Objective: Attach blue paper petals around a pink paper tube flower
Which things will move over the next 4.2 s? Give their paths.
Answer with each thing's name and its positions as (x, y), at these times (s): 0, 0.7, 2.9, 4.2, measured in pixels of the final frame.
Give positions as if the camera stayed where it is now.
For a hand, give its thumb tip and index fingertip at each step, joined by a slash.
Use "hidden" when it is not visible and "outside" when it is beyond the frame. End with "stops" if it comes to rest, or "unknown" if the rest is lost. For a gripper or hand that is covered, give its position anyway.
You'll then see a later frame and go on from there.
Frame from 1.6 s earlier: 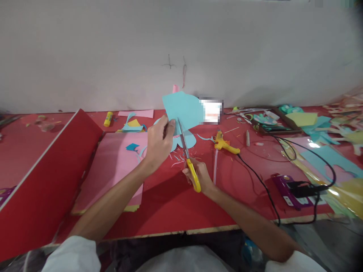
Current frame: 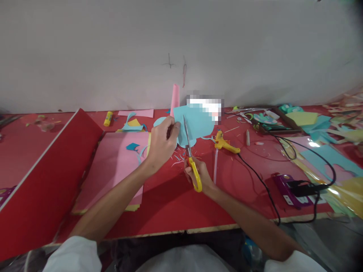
light blue paper sheet: (193, 123) (199, 128) (201, 148) (179, 102)
left hand: (179, 123)/(171, 135) (183, 129)/(178, 139) (193, 147)/(194, 148) (173, 116)/(168, 117)

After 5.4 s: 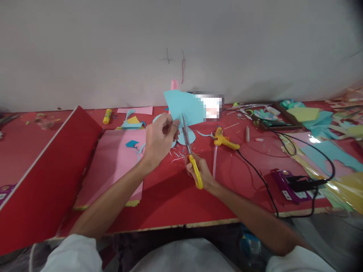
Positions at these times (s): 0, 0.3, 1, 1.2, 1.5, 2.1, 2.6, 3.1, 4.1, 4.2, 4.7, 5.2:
yellow and red handled scissors: (190, 155) (190, 155) (191, 154) (191, 154) (190, 154) (191, 153) (193, 152) (194, 151) (202, 145) stops
light blue paper sheet: (184, 108) (184, 108) (185, 111) (186, 111) (184, 112) (190, 119) (193, 121) (198, 121) (191, 140) (191, 140) (189, 141) (183, 141)
left hand: (180, 119)/(171, 131) (180, 120)/(171, 131) (182, 124)/(175, 134) (180, 119)/(174, 129) (173, 116)/(169, 127) (177, 123)/(173, 134) (183, 127)/(179, 138) (183, 128)/(180, 139) (188, 147)/(183, 153) (188, 148)/(184, 154) (180, 143)/(177, 134) (172, 135)/(171, 138)
right hand: (187, 162)/(188, 165) (185, 163)/(189, 166) (185, 162)/(189, 165) (184, 162)/(189, 165) (182, 164)/(189, 166) (184, 162)/(189, 165) (188, 160)/(188, 164) (188, 159)/(188, 162) (190, 152)/(197, 153) (190, 152)/(198, 153) (192, 150)/(201, 151) (194, 150)/(202, 152)

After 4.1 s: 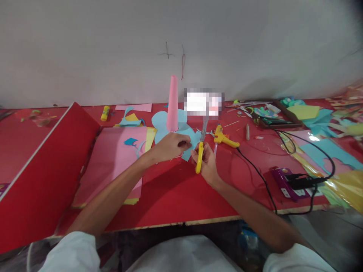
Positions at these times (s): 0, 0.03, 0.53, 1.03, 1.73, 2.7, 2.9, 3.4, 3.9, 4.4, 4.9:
yellow and red handled scissors: (202, 144) (203, 143) (204, 140) (204, 142) (192, 145) (191, 146) (191, 144) (187, 146) (162, 165) (149, 170) (149, 170)
light blue paper sheet: (191, 138) (191, 138) (188, 139) (182, 139) (130, 121) stops
pink paper tube with blue flower base: (172, 117) (172, 117) (172, 117) (172, 117) (173, 115) (179, 120) (182, 121) stops
light blue paper strip: (187, 153) (187, 155) (190, 154) (190, 154) (190, 154) (190, 154) (190, 154) (171, 147) (146, 147) (181, 143) (193, 138)
left hand: (188, 145)/(182, 151) (188, 146)/(183, 152) (180, 141)/(177, 131) (172, 133)/(171, 136) (180, 124)/(170, 106) (178, 125)/(177, 117) (175, 119)/(171, 112) (170, 144)/(168, 148) (154, 142)/(159, 147) (185, 143)/(179, 148) (182, 141)/(176, 148)
right hand: (190, 151)/(197, 152) (190, 150)/(198, 151) (192, 148)/(201, 149) (194, 149)/(202, 150) (186, 155)/(193, 154) (187, 159)/(190, 153) (186, 158)/(189, 153) (185, 158)/(187, 152) (168, 167)/(169, 162) (184, 146)/(184, 142) (190, 140)/(194, 146)

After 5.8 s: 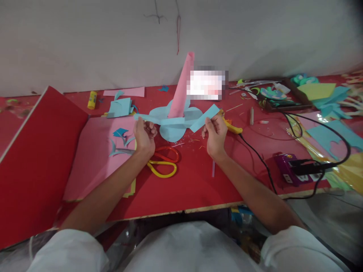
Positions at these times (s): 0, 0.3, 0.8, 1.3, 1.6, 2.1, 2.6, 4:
light blue paper strip: (204, 119) (201, 120) (197, 122) (195, 123) (192, 125) (181, 138) stops
bent light blue paper strip: (160, 120) (175, 129) (176, 131) (161, 120) (144, 102) stops
left hand: (142, 112)/(144, 126) (186, 141)/(182, 144) (177, 134)/(178, 134) (160, 119)/(161, 113) (155, 116)/(149, 103) (183, 135)/(179, 137) (184, 137)/(176, 142) (184, 145)/(180, 137)
right hand: (206, 118)/(209, 127) (202, 119)/(206, 129) (198, 121)/(202, 130) (196, 123)/(201, 131) (193, 125)/(198, 133) (180, 136)/(187, 141) (185, 133)/(185, 135) (193, 125)/(197, 132)

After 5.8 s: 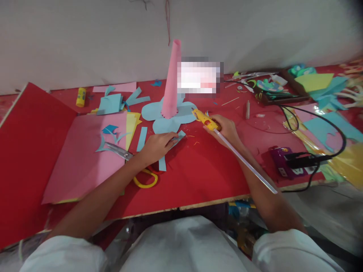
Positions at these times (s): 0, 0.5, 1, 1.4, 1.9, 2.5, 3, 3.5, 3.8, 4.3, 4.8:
yellow hot glue gun: (206, 121) (202, 131) (200, 133) (200, 133) (200, 133) (201, 133) (200, 132) (206, 124) (203, 125) (200, 123) (200, 123)
light blue paper strip: (176, 140) (176, 140) (176, 140) (176, 140) (176, 140) (174, 143) (163, 152) (176, 138) (176, 136) (176, 124) (185, 134)
left hand: (176, 140)/(178, 138) (174, 138)/(177, 136) (173, 138)/(177, 136) (173, 138)/(177, 136) (173, 138)/(177, 136) (175, 138)/(177, 135) (163, 149)/(169, 151) (172, 142)/(168, 145) (170, 138)/(172, 133) (172, 128)/(167, 131) (184, 137)/(177, 141)
right hand: (204, 127)/(206, 121) (200, 136)/(205, 135) (199, 137)/(203, 137) (198, 137)/(202, 138) (199, 138)/(202, 138) (198, 138)/(202, 138) (198, 137)/(201, 137) (208, 129)/(208, 122) (210, 132)/(206, 120) (199, 127)/(197, 135) (188, 131)/(190, 139)

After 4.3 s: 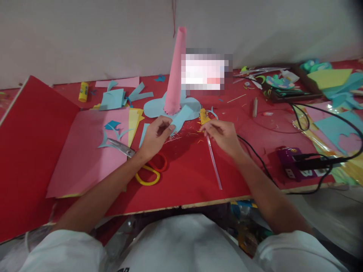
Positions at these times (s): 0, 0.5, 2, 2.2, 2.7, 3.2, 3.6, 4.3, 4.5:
light blue paper strip: (180, 121) (189, 131) (187, 127) (183, 127) (186, 132) (187, 130) stops
left hand: (176, 125)/(171, 128) (188, 135)/(180, 139) (184, 133)/(177, 137) (180, 131)/(175, 135) (183, 135)/(177, 139) stops
right hand: (204, 124)/(202, 132) (193, 128)/(194, 137) (204, 120)/(204, 130) (205, 107)/(206, 128) (185, 122)/(183, 128) (195, 116)/(190, 122) (217, 105)/(208, 121) (207, 110)/(198, 124) (195, 116)/(192, 122)

